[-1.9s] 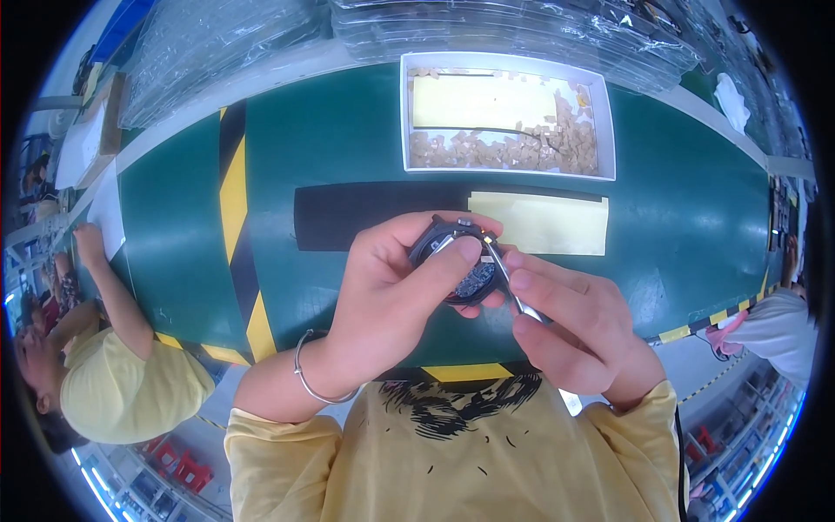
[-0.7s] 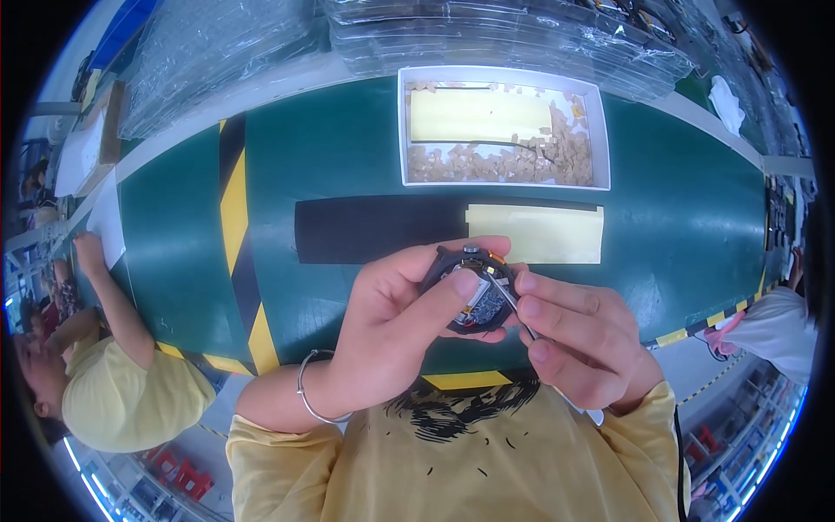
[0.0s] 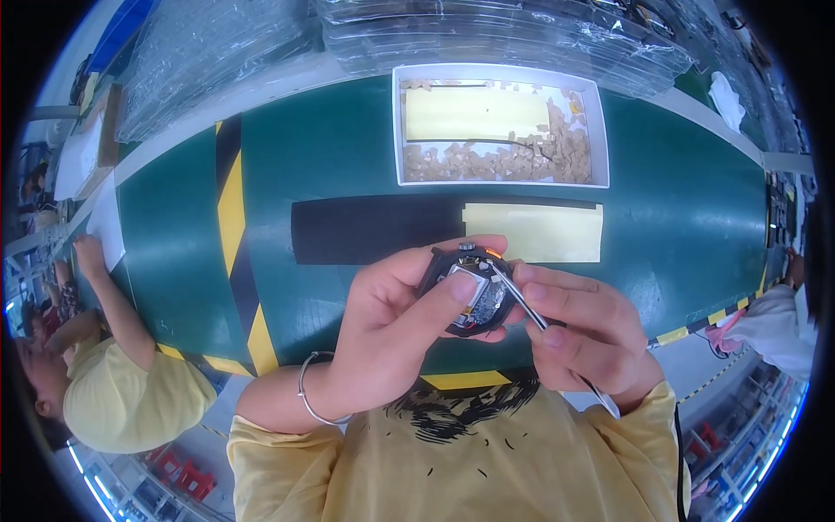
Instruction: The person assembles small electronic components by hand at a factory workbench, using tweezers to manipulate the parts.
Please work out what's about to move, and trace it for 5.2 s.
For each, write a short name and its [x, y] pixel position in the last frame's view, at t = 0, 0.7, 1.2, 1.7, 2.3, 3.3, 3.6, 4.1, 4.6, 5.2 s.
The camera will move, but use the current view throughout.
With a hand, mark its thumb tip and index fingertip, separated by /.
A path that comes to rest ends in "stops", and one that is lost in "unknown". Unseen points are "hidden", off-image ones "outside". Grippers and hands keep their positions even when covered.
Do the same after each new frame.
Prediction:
round black watch case: [467, 290] [468, 293] [471, 287] [468, 287] [469, 289] [462, 292] [456, 287] [411, 235] outside outside
metal tweezers: [544, 328] [541, 337] [547, 324] [554, 325] [554, 323] [568, 327] [562, 328] [649, 278] [645, 184] [627, 138]
left hand: [464, 272]/[494, 242] [464, 274]/[495, 244] [472, 285]/[494, 238] [466, 267]/[490, 234] [468, 275]/[492, 238] [463, 278]/[489, 245] [461, 273]/[485, 248] [394, 229]/[396, 182] outside outside
right hand: [524, 317]/[549, 333] [523, 323]/[551, 341] [524, 312]/[547, 324] [532, 313]/[554, 323] [530, 307]/[556, 320] [529, 311]/[552, 311] [526, 313]/[545, 317] [617, 251]/[637, 257] [628, 167]/[638, 159] [624, 168]/[626, 154]

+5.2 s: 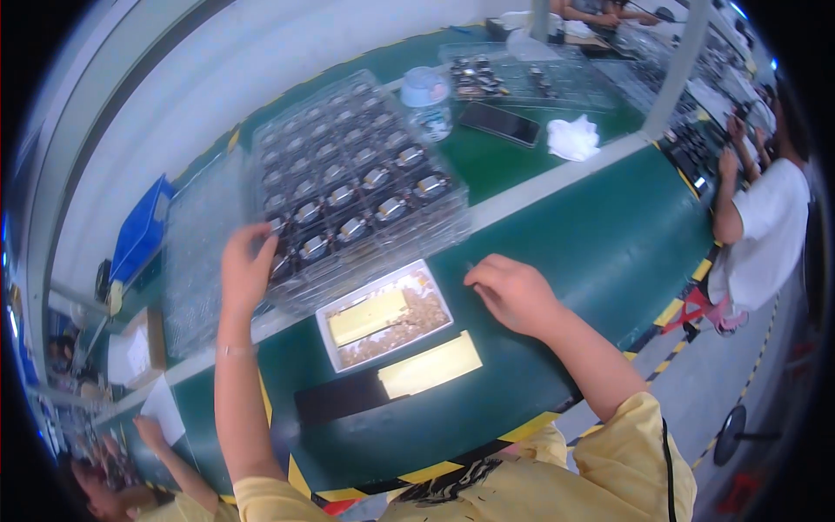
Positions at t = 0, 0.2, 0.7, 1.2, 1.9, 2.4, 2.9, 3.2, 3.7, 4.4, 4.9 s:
metal tweezers: [471, 270] [470, 284] [467, 316] [467, 318] [459, 325] [460, 325] [463, 323] [452, 327] [450, 316] [454, 314] [464, 309]
left hand: [270, 243]/[267, 232] [281, 311]/[274, 289] [359, 414]/[361, 399] [358, 414]/[362, 401] [367, 417]/[370, 385] [362, 416]/[366, 400] [375, 420]/[378, 393] [376, 417]/[381, 383] [378, 409]/[376, 376] [378, 420]/[377, 381] [384, 427]/[383, 393]
right hand: [482, 290]/[474, 282] [477, 312]/[464, 301] [469, 307]/[460, 302] [472, 311]/[459, 305] [471, 331]/[458, 311] [472, 331]/[459, 310] [474, 333]/[457, 309] [460, 325]/[449, 312] [453, 326]/[447, 308] [460, 329]/[447, 305] [475, 321]/[460, 296]

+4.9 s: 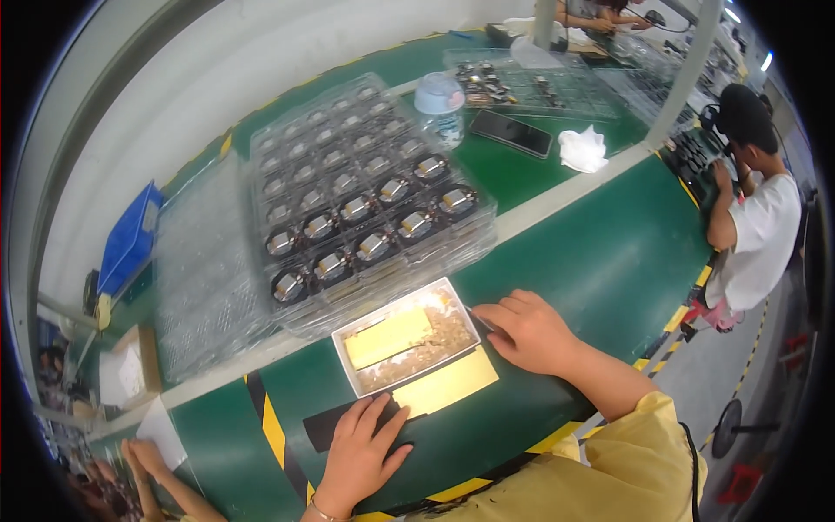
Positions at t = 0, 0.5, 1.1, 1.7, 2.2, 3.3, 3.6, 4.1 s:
left hand: [407, 447]/[405, 413] [400, 446]/[400, 412] [397, 443]/[396, 406] [395, 446]/[394, 408] [393, 446]/[389, 404] [388, 440]/[390, 401] [396, 445]/[392, 402] [421, 509]/[439, 475]
right hand: [496, 335]/[482, 311] [503, 328]/[488, 307] [503, 331]/[489, 311] [505, 331]/[491, 309] [502, 335]/[489, 315] [498, 333]/[491, 321] [504, 337]/[495, 325] [514, 326]/[493, 309]

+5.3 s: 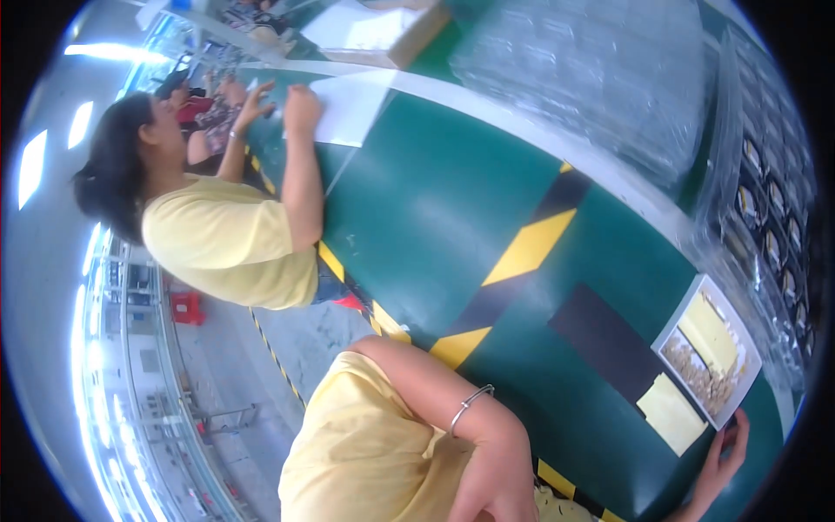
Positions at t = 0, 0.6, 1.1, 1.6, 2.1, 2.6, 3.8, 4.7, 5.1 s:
right hand: [723, 431]/[737, 410] [720, 423]/[732, 407] [721, 422]/[733, 407] [720, 423]/[734, 406] [720, 423]/[734, 406] [713, 430]/[730, 409] [703, 422]/[718, 408] stops

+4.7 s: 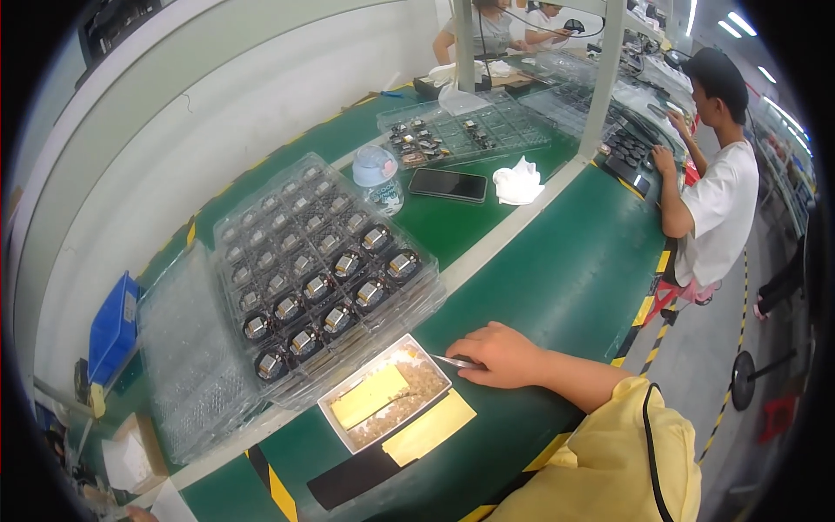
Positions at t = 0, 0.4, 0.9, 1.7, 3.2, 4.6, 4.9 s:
metal tweezers: [458, 363] [457, 368] [459, 363] [457, 365] [492, 395] [492, 395] [444, 361]
left hand: [405, 514]/[413, 499] [403, 521]/[412, 506] outside [457, 491]/[438, 502] unknown

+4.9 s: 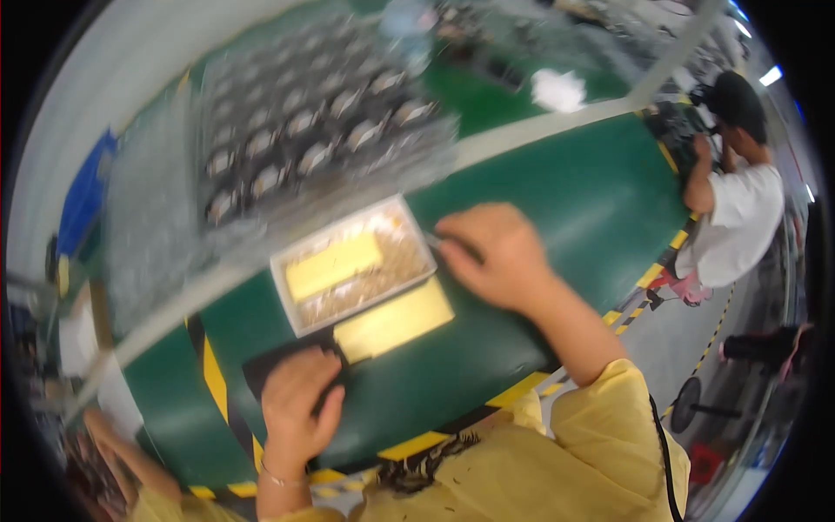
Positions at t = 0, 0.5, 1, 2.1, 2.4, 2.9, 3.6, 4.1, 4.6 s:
metal tweezers: [434, 241] [461, 234] [460, 228] [425, 316] [437, 308] [505, 212] [460, 282] [462, 282] [461, 269]
left hand: [338, 386]/[335, 366] [390, 417]/[366, 349] [390, 417]/[365, 350] unknown
right hand: [450, 247]/[446, 228] [475, 247]/[465, 231] [469, 248]/[457, 235] [439, 319]/[415, 309] [455, 318]/[421, 307] [496, 220]/[473, 199] [448, 295]/[433, 288] [456, 294]/[440, 290] [448, 269]/[440, 278]

